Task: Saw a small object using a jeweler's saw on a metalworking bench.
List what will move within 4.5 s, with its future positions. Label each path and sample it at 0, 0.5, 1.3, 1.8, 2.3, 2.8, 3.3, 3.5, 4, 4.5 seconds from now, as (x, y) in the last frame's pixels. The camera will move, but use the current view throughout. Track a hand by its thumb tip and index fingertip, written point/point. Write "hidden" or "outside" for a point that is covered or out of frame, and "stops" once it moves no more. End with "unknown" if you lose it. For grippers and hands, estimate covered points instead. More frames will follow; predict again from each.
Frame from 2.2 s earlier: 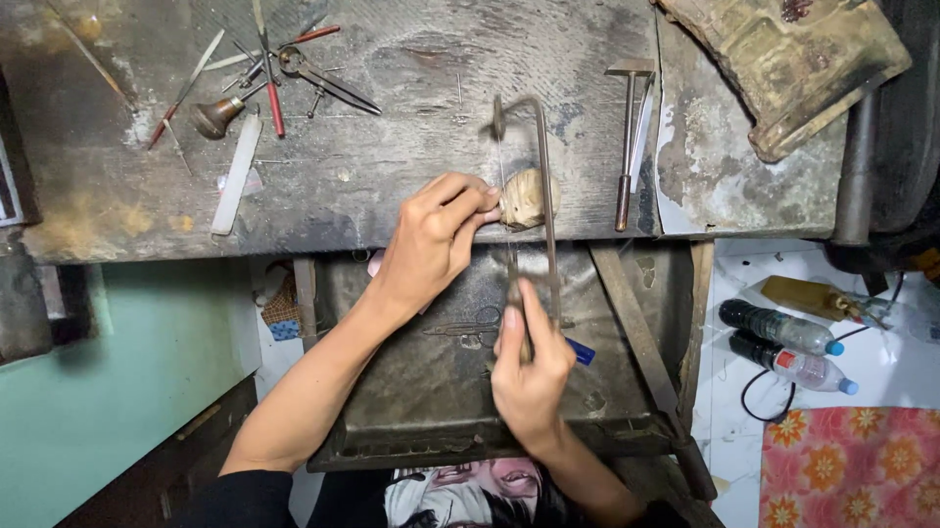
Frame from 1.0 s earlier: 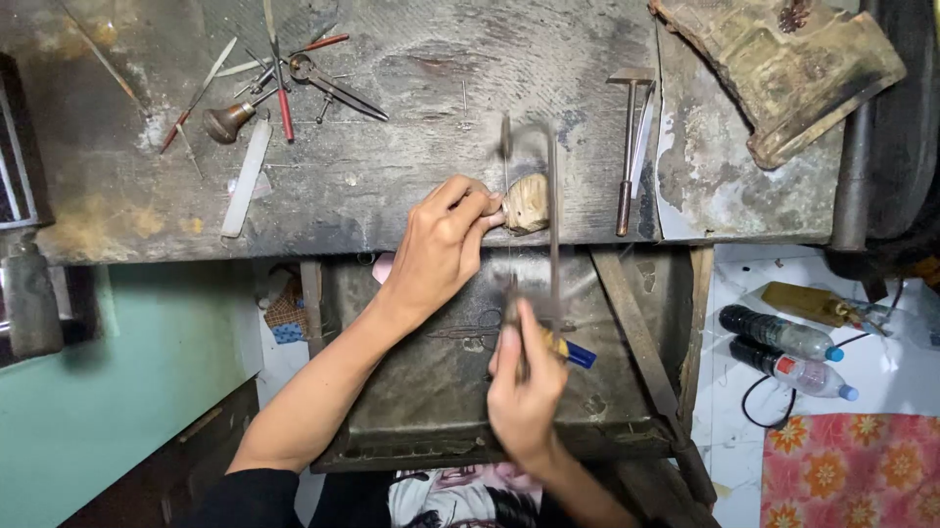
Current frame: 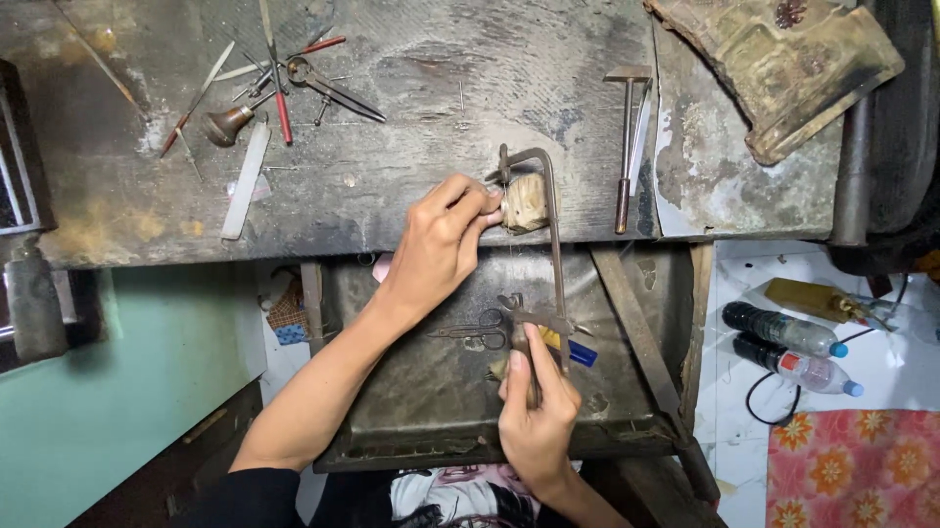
jeweler's saw: (557, 276) (551, 219) (558, 271) (553, 221) (557, 273) (553, 226) (550, 278) (550, 258) (552, 241) (557, 273)
right hand: (517, 360)/(529, 325) (512, 302)/(522, 266) (516, 351)/(526, 316) (517, 308)/(525, 272) (522, 360)/(527, 323) (511, 313)/(524, 277) (506, 354)/(519, 322) (504, 337)/(518, 304) (509, 322)/(518, 289) (506, 353)/(521, 324)

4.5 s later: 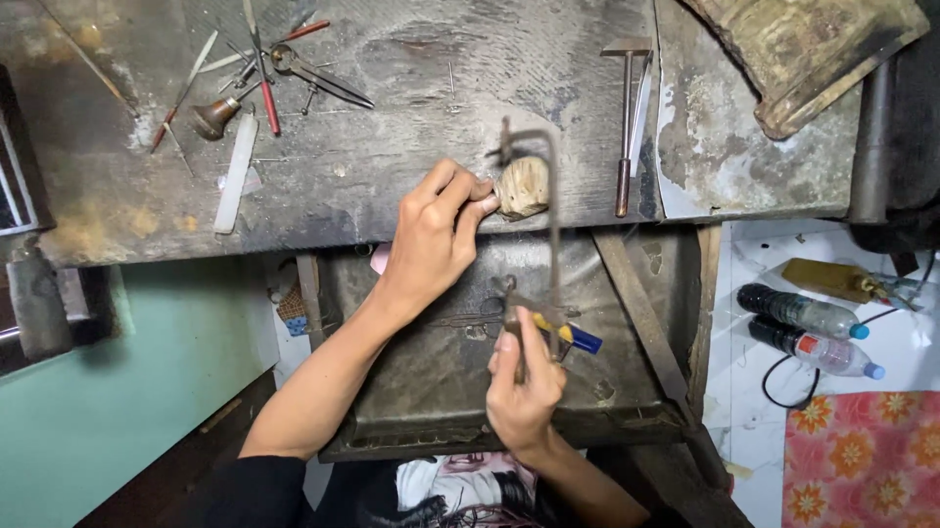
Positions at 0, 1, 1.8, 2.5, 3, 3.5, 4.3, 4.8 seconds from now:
jeweler's saw: (555, 261) (546, 219) (520, 225) (518, 206) (529, 247) (538, 228) (522, 203) (522, 202)
left hand: (488, 195)/(483, 203) (490, 193)/(488, 182) (489, 191)/(481, 196) (475, 187)/(475, 196) (477, 188)/(473, 196) (478, 188)/(472, 198) (485, 190)/(482, 201) (477, 186)/(476, 190)
right hand: (504, 343)/(519, 313) (525, 302)/(536, 273) (520, 289)/(516, 276) (511, 287)/(515, 258) (525, 326)/(528, 300) (528, 315)/(534, 285) (518, 281)/(515, 255) (512, 283)/(516, 257)

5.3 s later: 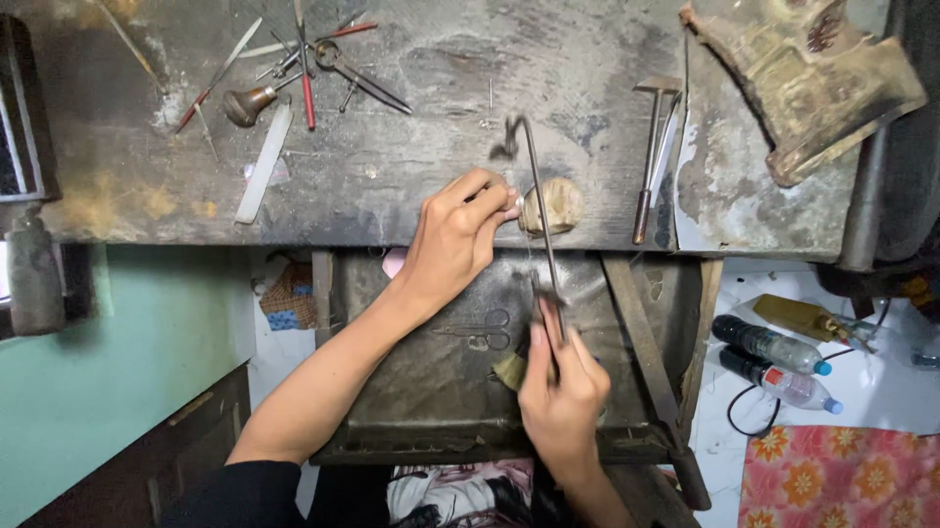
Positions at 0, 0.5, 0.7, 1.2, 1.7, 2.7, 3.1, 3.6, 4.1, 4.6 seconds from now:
jeweler's saw: (549, 255) (547, 223) (558, 269) (547, 228) (563, 243) (550, 219) (548, 248) (563, 266) (553, 246) (551, 255)
right hand: (537, 333)/(542, 307) (534, 305)/(538, 276) (543, 346)/(550, 317) (537, 309)/(537, 278) (545, 322)/(552, 292) (538, 302)/(537, 272) (535, 324)/(539, 297) (545, 339)/(551, 312) (542, 322)/(545, 294) (540, 332)/(546, 306)

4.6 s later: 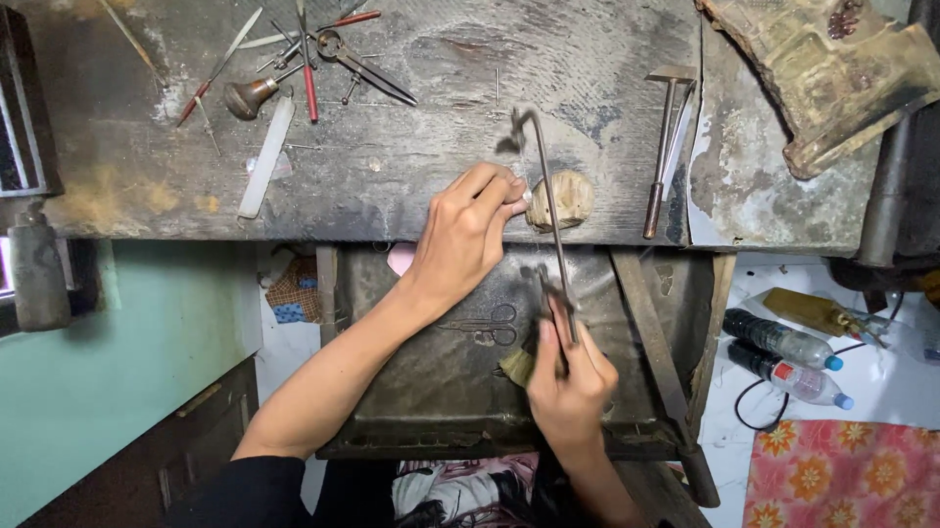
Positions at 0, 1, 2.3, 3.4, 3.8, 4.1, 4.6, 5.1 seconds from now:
jeweler's saw: (558, 252) (567, 256) (559, 241) (559, 230) (566, 260) (637, 266) (703, 270) (714, 266)
small silver ring: (526, 195) (527, 196) (527, 196) (527, 196) (528, 196) (526, 197) (502, 197) (479, 197)
left hand: (515, 198)/(511, 201) (510, 197)/(509, 203) (515, 198)/(519, 194) (511, 196)/(512, 203) (516, 195)/(510, 202) (519, 199)/(522, 198) (480, 208)/(482, 188) (527, 334)/(520, 329)
right hand: (547, 330)/(553, 304) (550, 337)/(557, 306) (548, 319)/(553, 294) (540, 312)/(547, 282) (546, 335)/(554, 310) (586, 338)/(601, 318) (623, 352)/(637, 332) (609, 346)/(631, 325)

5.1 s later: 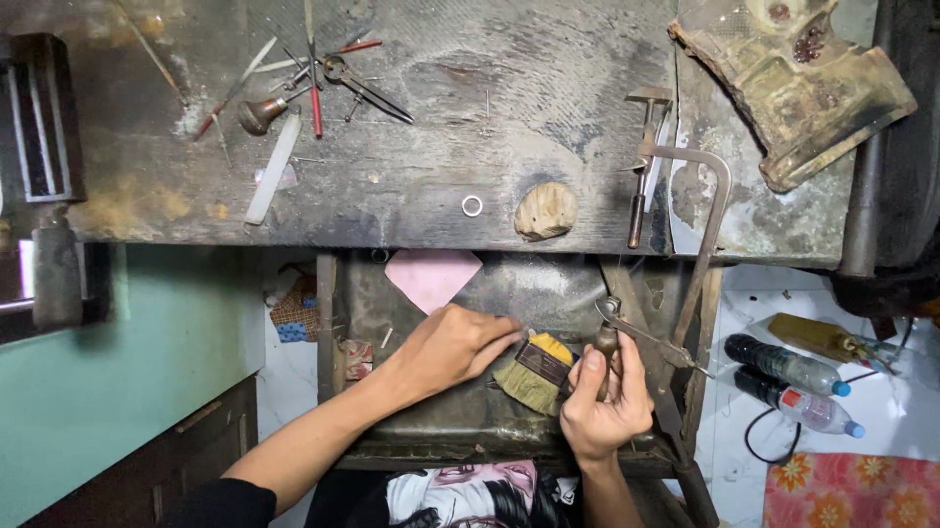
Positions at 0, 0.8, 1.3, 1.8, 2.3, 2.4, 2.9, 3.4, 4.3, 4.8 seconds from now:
jeweler's saw: (698, 274) (659, 274) (564, 280) (531, 290) (594, 282) (607, 279) (647, 270) (592, 267) (573, 257) (568, 258)
small silver ring: (472, 205) (472, 205) (472, 205) (472, 205) (472, 205) (472, 205) (514, 204) stops
flat whitish stick: (273, 169) (271, 158) (478, 299) (461, 285) (307, 171) (304, 157) (295, 172) stops
left hand: (518, 340)/(512, 336) (268, 164)/(261, 156) (472, 286)/(491, 288) (453, 276)/(479, 273) (307, 177)/(290, 159) (341, 179)/(341, 167) (519, 211)/(525, 196) (512, 206)/(516, 193) (511, 202)/(516, 197) (507, 205)/(508, 209)
right hand: (598, 353)/(620, 333) (577, 354)/(598, 334) (535, 359)/(550, 339) (521, 374)/(529, 349) (550, 368)/(566, 346) (554, 367)/(572, 342) (571, 358)/(614, 325) (538, 357)/(556, 331) (539, 341)/(552, 321) (539, 337)/(564, 310)

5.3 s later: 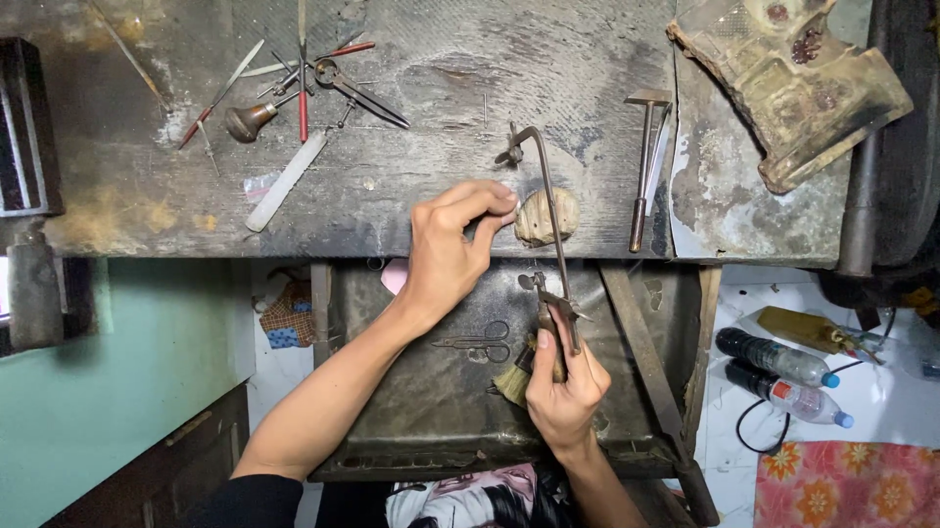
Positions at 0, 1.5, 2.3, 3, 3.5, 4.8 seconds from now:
jeweler's saw: (561, 261) (546, 255) (542, 240) (548, 257) (543, 230) (549, 245)
right hand: (545, 337)/(554, 311) (534, 327)/(537, 318) (535, 323)/(537, 298) (538, 337)/(543, 313) (533, 308)/(537, 279) (543, 325)/(547, 297)

